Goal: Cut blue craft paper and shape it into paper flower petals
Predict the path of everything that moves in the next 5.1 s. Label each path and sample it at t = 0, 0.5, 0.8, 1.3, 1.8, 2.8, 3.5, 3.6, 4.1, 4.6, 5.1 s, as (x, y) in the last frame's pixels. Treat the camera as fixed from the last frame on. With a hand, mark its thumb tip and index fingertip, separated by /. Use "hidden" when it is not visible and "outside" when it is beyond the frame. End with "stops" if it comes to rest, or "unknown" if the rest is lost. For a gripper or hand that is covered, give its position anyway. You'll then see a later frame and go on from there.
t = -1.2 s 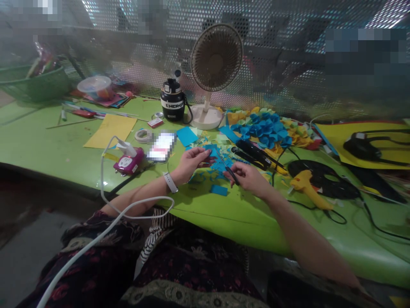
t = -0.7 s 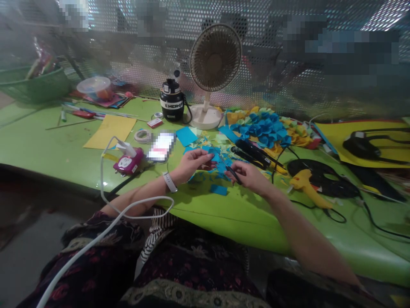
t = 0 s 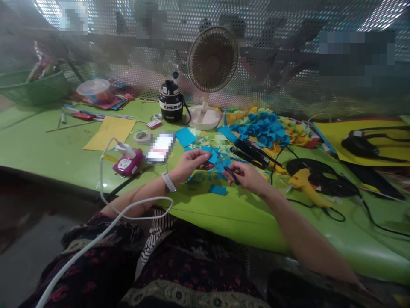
black-handled scissors: (229, 171) (230, 171) (230, 171) (230, 168) (231, 161) hidden hidden hidden hidden hidden hidden
small blue paper piece: (213, 157) (212, 157) (212, 157) (211, 156) (208, 155) (203, 153) hidden hidden hidden hidden hidden
small blue paper piece: (218, 190) (218, 190) (218, 190) (218, 190) (218, 190) (218, 190) (220, 169) (219, 168) (219, 165) (220, 166) (220, 168)
left hand: (213, 154)/(208, 157) (212, 153)/(208, 156) (212, 153)/(208, 156) (211, 152)/(207, 155) (207, 150)/(206, 152) (206, 159)/(208, 152) (218, 165)/(216, 167) (217, 163)/(214, 166) (216, 164)/(212, 164) (218, 167)/(214, 167) (219, 171)/(219, 168)
right hand: (219, 175)/(230, 176) (220, 173)/(232, 177) (220, 174)/(231, 177) (221, 172)/(232, 175) (231, 167)/(238, 168) (221, 181)/(225, 178) (223, 166)/(228, 172) (226, 167)/(226, 168) (222, 175)/(216, 176) (221, 177)/(215, 179) (223, 168)/(223, 168)

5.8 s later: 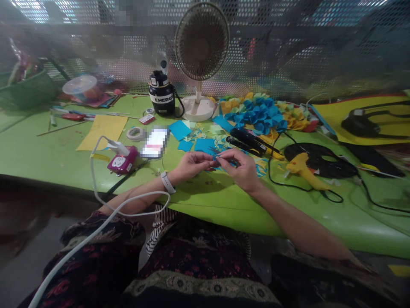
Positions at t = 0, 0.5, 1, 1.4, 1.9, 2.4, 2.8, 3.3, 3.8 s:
small blue paper piece: (215, 160) (215, 160) (217, 161) (215, 163) (214, 161) (210, 154) (209, 152) (209, 152) (207, 149)
left hand: (215, 164)/(216, 162) (215, 164)/(215, 163) (217, 167)/(215, 167) (219, 170)/(214, 171) (217, 164)/(211, 167) (211, 153)/(206, 156) (210, 151)/(205, 153) (210, 150)/(202, 152) (208, 148)/(201, 150)
right hand: (218, 159)/(219, 160) (218, 159)/(220, 160) (218, 159)/(223, 167) (217, 161)/(224, 168) (215, 160)/(222, 168) (229, 160)/(232, 157) (233, 166)/(234, 161) (237, 163)/(240, 159) (221, 167)/(228, 160)

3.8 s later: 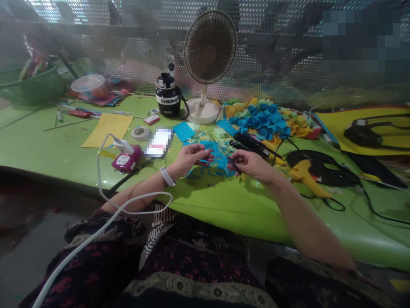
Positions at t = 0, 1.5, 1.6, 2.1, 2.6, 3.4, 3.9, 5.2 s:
left hand: (213, 150)/(205, 152) (212, 149)/(206, 152) (211, 148)/(206, 152) (212, 148)/(208, 152) (213, 150)/(209, 153) (211, 149)/(208, 151) (211, 148)/(208, 150) (205, 146)/(206, 147)
right hand: (224, 170)/(231, 163) (219, 170)/(228, 168) (219, 170)/(229, 169) (219, 169)/(229, 169) (219, 171)/(229, 170) (220, 169)/(229, 169) (219, 168)/(229, 169) (231, 163)/(235, 159)

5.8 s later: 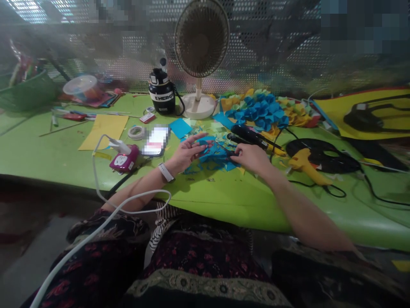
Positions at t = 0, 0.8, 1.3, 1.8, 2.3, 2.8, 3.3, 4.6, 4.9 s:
small blue paper piece: (205, 146) (212, 145) (212, 147) (211, 149) (213, 146) (214, 151) stops
left hand: (206, 146)/(207, 135) (209, 146)/(211, 135) (206, 151)/(204, 148) (211, 148)/(212, 143) (209, 145)/(208, 138) (211, 149)/(208, 149) (212, 149)/(207, 149) (213, 152)/(209, 153) (212, 151)/(209, 153)
right hand: (230, 158)/(235, 156) (212, 145)/(217, 149) (215, 148)/(219, 151) (211, 153)/(218, 151) (210, 151)/(219, 151) (214, 147)/(223, 151) (214, 148)/(223, 151) (216, 148)/(220, 144) (216, 148)/(220, 145)

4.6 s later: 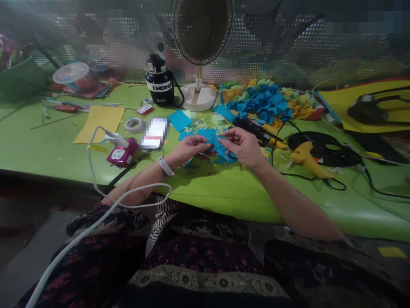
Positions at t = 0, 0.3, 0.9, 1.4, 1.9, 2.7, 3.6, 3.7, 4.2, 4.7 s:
small blue paper piece: (215, 144) (215, 144) (214, 143) (215, 144) (215, 144) (215, 145) (200, 135) (199, 134) (198, 136) (206, 147)
black stapler: (252, 131) (252, 131) (252, 131) (252, 131) (252, 131) (252, 131) (246, 129) (246, 128) (223, 168) (226, 154)
left hand: (214, 146)/(209, 146) (213, 145)/(209, 146) (214, 145)/(209, 146) (212, 145)/(208, 145) (212, 144)/(207, 144) (212, 146)/(208, 146) (199, 131)/(195, 133) (198, 130)/(194, 132) (199, 131)/(194, 133) (207, 149)/(202, 148)
right hand: (217, 141)/(221, 137) (217, 140)/(221, 138) (216, 140)/(220, 137) (217, 140)/(220, 136) (217, 141)/(220, 134) (215, 146)/(217, 136) (241, 132)/(242, 124) (241, 129)/(242, 122) (224, 168)/(215, 159) (227, 157)/(220, 146)

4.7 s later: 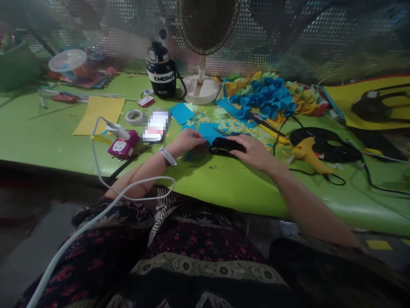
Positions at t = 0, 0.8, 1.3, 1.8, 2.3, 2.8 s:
left hand: (210, 143)/(204, 142) (215, 149)/(206, 145) stops
right hand: (230, 151)/(223, 140) (204, 122)/(206, 121) (199, 128)/(202, 125) (198, 129)/(200, 125) (198, 129)/(201, 127) (199, 128)/(202, 128)

